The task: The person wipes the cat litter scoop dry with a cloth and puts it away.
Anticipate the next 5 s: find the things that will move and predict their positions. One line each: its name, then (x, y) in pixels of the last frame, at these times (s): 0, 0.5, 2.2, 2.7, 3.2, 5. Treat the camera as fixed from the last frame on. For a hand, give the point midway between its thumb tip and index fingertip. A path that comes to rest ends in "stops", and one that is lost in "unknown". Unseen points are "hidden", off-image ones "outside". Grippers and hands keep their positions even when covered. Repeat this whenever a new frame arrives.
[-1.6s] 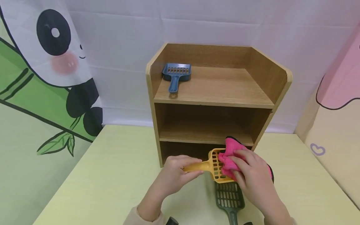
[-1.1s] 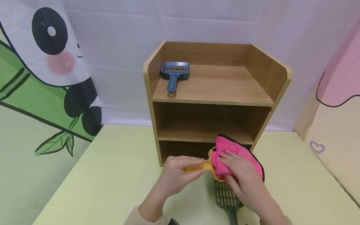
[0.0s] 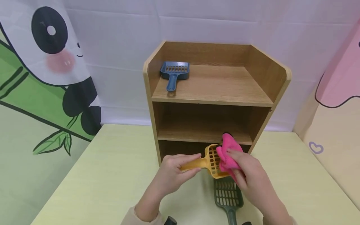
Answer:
yellow litter scoop: (212, 162) (211, 163) (227, 166) (223, 165) (224, 163) (221, 156)
pink cloth with black trim: (230, 154) (233, 154) (243, 171) (249, 168) (245, 170) (244, 175)
left hand: (196, 163) (201, 168) (202, 167) (198, 167) (199, 166) (198, 161)
right hand: (219, 160) (211, 163) (238, 150) (240, 148) (247, 147) (238, 140)

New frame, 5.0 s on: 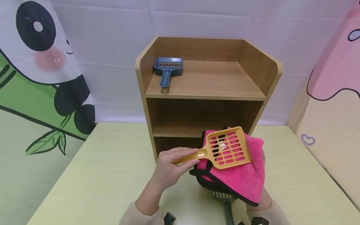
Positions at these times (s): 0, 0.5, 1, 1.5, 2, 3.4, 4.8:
yellow litter scoop: (216, 151) (210, 149) (207, 149) (209, 154) (205, 156) (209, 154) (217, 160)
pink cloth with black trim: (238, 169) (240, 159) (251, 147) (237, 153) (226, 150) (228, 150) hidden
left hand: (193, 157) (190, 155) (185, 155) (188, 158) (191, 158) (191, 157) (192, 162)
right hand: (232, 135) (230, 141) (247, 137) (228, 148) (212, 158) (221, 148) unknown

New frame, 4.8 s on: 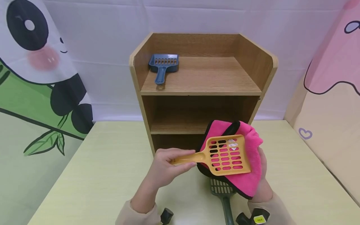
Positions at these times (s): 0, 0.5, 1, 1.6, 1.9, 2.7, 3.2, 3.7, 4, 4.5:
yellow litter scoop: (214, 156) (211, 157) (210, 156) (213, 154) (204, 142) (189, 86) (193, 81) (194, 78) (194, 75) (194, 71)
pink cloth with black trim: hidden (238, 155) (237, 150) (253, 141) (266, 139) (265, 140) (263, 140) (259, 140) stops
left hand: (189, 159) (189, 160) (190, 159) (193, 163) (182, 153) (170, 95) (185, 100) (191, 101) (194, 95) (195, 87)

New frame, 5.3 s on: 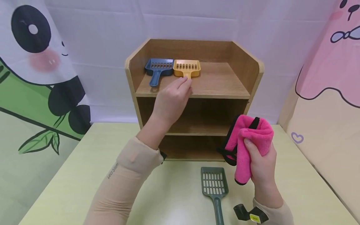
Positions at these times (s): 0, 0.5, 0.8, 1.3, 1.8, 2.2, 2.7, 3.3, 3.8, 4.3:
pink cloth with black trim: (247, 142) (248, 142) (250, 141) (251, 141) (253, 141) (257, 141) stops
green litter scoop: (215, 191) (215, 191) (215, 191) (215, 191) (215, 191) (215, 191) (215, 191) (216, 190) (205, 183) (198, 179)
left hand: (186, 85) (188, 95) (185, 112) (187, 143) (191, 169) (195, 193) (203, 204) (213, 203) (192, 187) (175, 173)
right hand: (243, 132) (244, 132) (246, 132) (246, 132) (248, 132) (251, 132) stops

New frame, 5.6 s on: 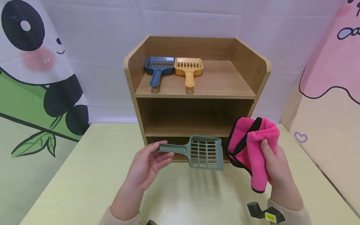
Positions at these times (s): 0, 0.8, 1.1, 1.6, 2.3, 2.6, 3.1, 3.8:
pink cloth with black trim: (253, 146) (234, 156) (228, 162) (225, 162) (223, 164) (219, 168) (215, 171) (206, 178)
green litter scoop: (195, 151) (192, 149) (202, 156) (200, 159) (197, 168) (196, 172) (196, 179) (196, 193)
left hand: (158, 144) (150, 144) (165, 149) (174, 157) (178, 170) (176, 174) (177, 178) (178, 185)
right hand: (251, 139) (231, 136) (220, 142) (213, 146) (207, 154) (206, 159) (201, 165) (189, 175)

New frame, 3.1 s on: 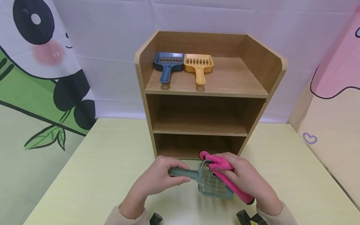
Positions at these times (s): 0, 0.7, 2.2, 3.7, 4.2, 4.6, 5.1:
pink cloth with black trim: (223, 170) (215, 177) (217, 172) (228, 153) (232, 147) (228, 146) (226, 144)
green litter scoop: (205, 178) (204, 192) (206, 184) (201, 159) (200, 149) (206, 145) (209, 143)
left hand: (185, 176) (186, 183) (189, 179) (180, 161) (181, 155) (189, 158) (193, 162)
right hand: (209, 164) (197, 174) (201, 169) (218, 143) (229, 132) (220, 138) (217, 140)

